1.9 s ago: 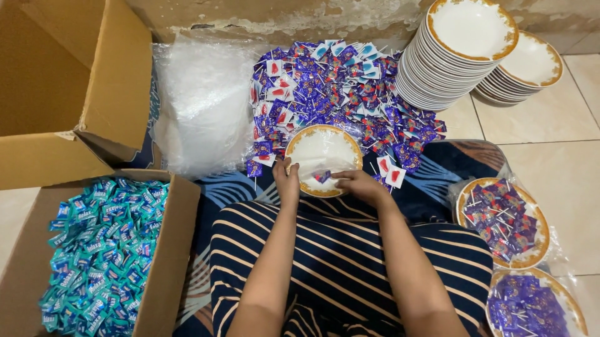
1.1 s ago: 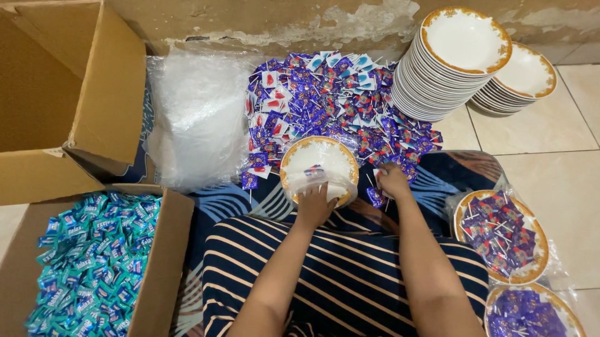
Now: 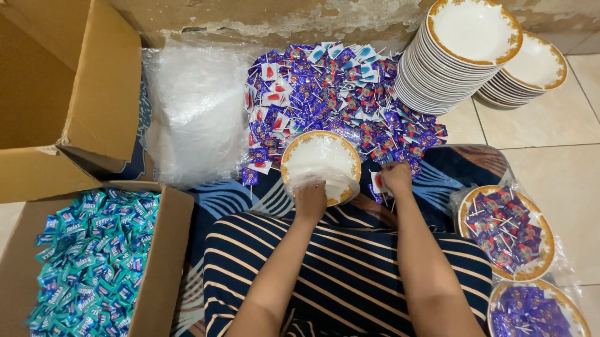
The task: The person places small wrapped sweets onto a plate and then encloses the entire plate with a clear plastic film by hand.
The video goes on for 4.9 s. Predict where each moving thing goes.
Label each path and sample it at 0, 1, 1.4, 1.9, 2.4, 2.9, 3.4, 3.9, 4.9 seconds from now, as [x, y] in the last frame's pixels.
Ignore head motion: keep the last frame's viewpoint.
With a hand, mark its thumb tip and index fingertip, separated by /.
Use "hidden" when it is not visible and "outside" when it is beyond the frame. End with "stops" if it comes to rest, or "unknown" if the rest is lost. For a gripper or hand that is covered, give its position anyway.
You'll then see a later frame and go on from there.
purple wrapped lollipop: hidden [338, 195] [336, 169] [335, 167] [335, 167] [312, 165] stops
left hand: [323, 191]/[323, 184] [322, 195]/[319, 184] [320, 195]/[321, 175] [347, 196]/[341, 181] [333, 195]/[333, 187] [332, 189]/[316, 179] [333, 195]/[321, 186] [332, 194]/[321, 178] [314, 193]/[316, 174]
right hand: [384, 169]/[383, 167] [366, 198]/[357, 200] [338, 199]/[334, 188] [363, 184]/[362, 183] [366, 178]/[359, 161] [376, 167]/[372, 158] [368, 170]/[366, 153] [377, 152]/[379, 148] [326, 193]/[317, 172]

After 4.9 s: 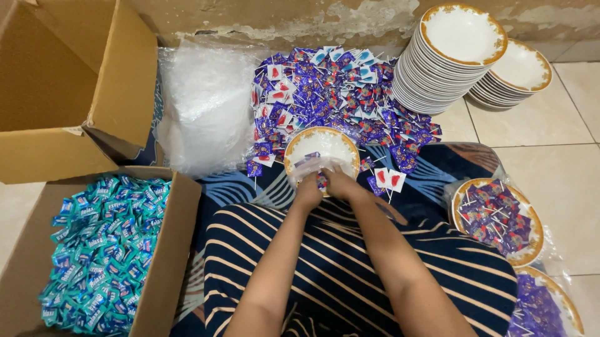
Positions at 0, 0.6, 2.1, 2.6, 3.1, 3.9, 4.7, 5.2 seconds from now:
purple wrapped lollipop: [322, 182] [328, 186] [324, 179] [324, 179] [325, 178] [327, 176] [324, 161] [325, 152]
left hand: [317, 189]/[319, 172] [331, 205]/[328, 181] [325, 188]/[324, 174] [324, 186]/[328, 174] [331, 194]/[328, 180] [346, 195]/[338, 180] [334, 187]/[330, 173] [328, 191]/[327, 174]
right hand: [328, 189]/[321, 170] [328, 178]/[326, 179] [367, 158]/[369, 145] [367, 165]/[363, 138] [373, 167]/[366, 140] [374, 170]/[362, 154] [374, 161]/[373, 159] [353, 177]/[347, 173]

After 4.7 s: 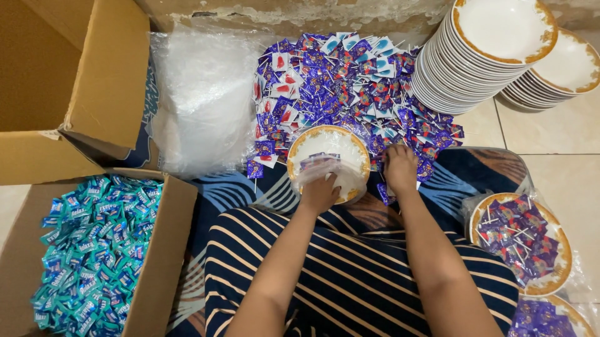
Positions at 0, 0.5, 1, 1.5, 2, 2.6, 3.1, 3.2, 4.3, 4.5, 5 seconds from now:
purple and white wrapped blue lollipop: hidden [353, 177] [347, 174] [333, 151] [326, 146] stops
purple wrapped lollipop: hidden hidden hidden [348, 163] [349, 159] [356, 161] [352, 149] stops
left hand: [342, 186]/[338, 170] [335, 189]/[335, 170] [336, 188]/[344, 175] [350, 190]/[350, 177] [347, 183]/[341, 171] [350, 185]/[346, 178] [344, 182]/[339, 172] [351, 185]/[347, 177] [330, 178]/[336, 167] [332, 183]/[342, 171] [335, 185]/[338, 165]
right hand: [386, 159]/[385, 156] [363, 178]/[356, 173] [350, 191]/[343, 185] [385, 173]/[382, 156] [384, 177]/[382, 172] [381, 179]/[381, 173] [390, 167]/[389, 167] [391, 167]/[391, 166] [350, 182]/[356, 182] [352, 179]/[349, 176] [340, 188]/[341, 169]

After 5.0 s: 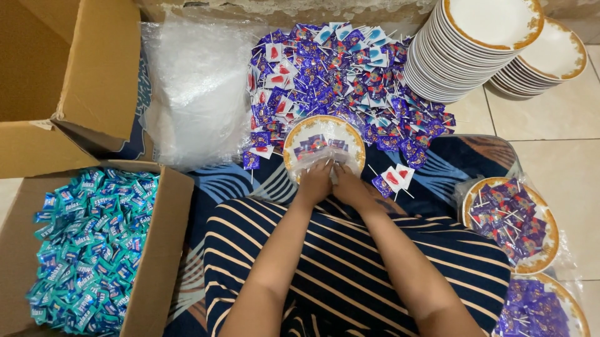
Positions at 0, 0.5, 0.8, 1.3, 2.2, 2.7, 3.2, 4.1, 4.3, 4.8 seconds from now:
purple wrapped lollipop: hidden hidden hidden hidden [400, 144] [359, 176] [339, 177] hidden hidden hidden
purple wrapped lollipop: hidden hidden hidden hidden hidden hidden hidden hidden [426, 145] [400, 148]
left hand: [329, 181]/[332, 161] [344, 182]/[338, 167] [341, 182]/[334, 166] [334, 175]/[330, 163] [340, 170]/[334, 172] [335, 167]/[338, 171] [326, 180]/[328, 183] [320, 168]/[321, 169] [319, 170]/[320, 171] [327, 170]/[333, 169]
right hand: [334, 185]/[335, 165] [375, 161]/[369, 159] [387, 150]/[389, 136] [387, 151]/[393, 140] [393, 148]/[397, 146] [356, 192]/[353, 180] [357, 175]/[355, 166] [374, 160]/[372, 160] [411, 156]/[416, 149] [398, 157]/[405, 152]

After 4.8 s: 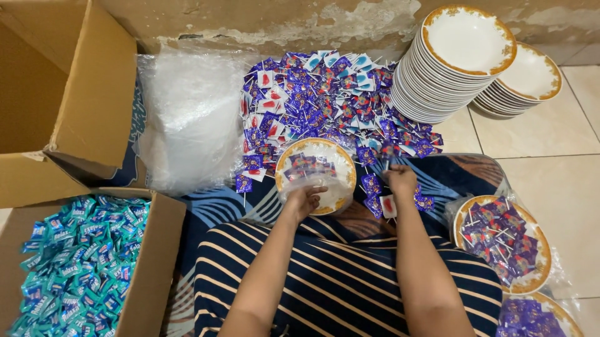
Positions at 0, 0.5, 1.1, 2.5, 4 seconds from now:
clear plastic bag: [315, 180] [316, 171] [322, 160] [317, 169] [319, 181]
purple wrapped lollipop: [385, 165] [320, 194] hidden hidden hidden
left hand: [314, 187]/[320, 186] [314, 181]/[313, 177] [317, 178]/[313, 173] [328, 184]/[328, 180] [331, 205]/[325, 188]
right hand: [384, 174]/[391, 168] [342, 200]/[343, 195] [331, 171]/[334, 174] [329, 172]/[331, 173] [373, 161]/[374, 157]

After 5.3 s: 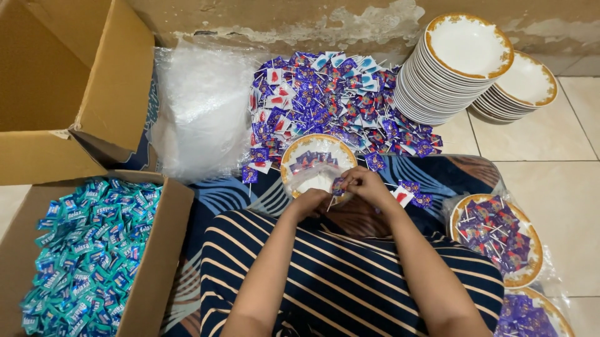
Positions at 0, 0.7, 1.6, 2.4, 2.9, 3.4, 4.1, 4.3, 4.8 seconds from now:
purple wrapped lollipop: [338, 186] [318, 183] hidden hidden hidden hidden hidden hidden hidden
purple and white wrapped blue lollipop: hidden hidden hidden hidden [360, 150] [339, 169] [322, 189] [328, 184] hidden
left hand: [329, 198]/[334, 197] [313, 203]/[320, 197] [318, 185]/[317, 180] [328, 191]/[321, 199] [332, 195]/[329, 197] [336, 182]/[343, 186] [317, 196]/[317, 200] [322, 194]/[327, 191] [325, 189]/[326, 194]
right hand: [346, 189]/[341, 185] [338, 188]/[336, 175] [347, 174]/[347, 168] [362, 166]/[373, 151] [369, 149]/[368, 146] [343, 164]/[346, 155] [350, 170]/[349, 167] [348, 174]/[346, 171] [348, 178]/[345, 173]

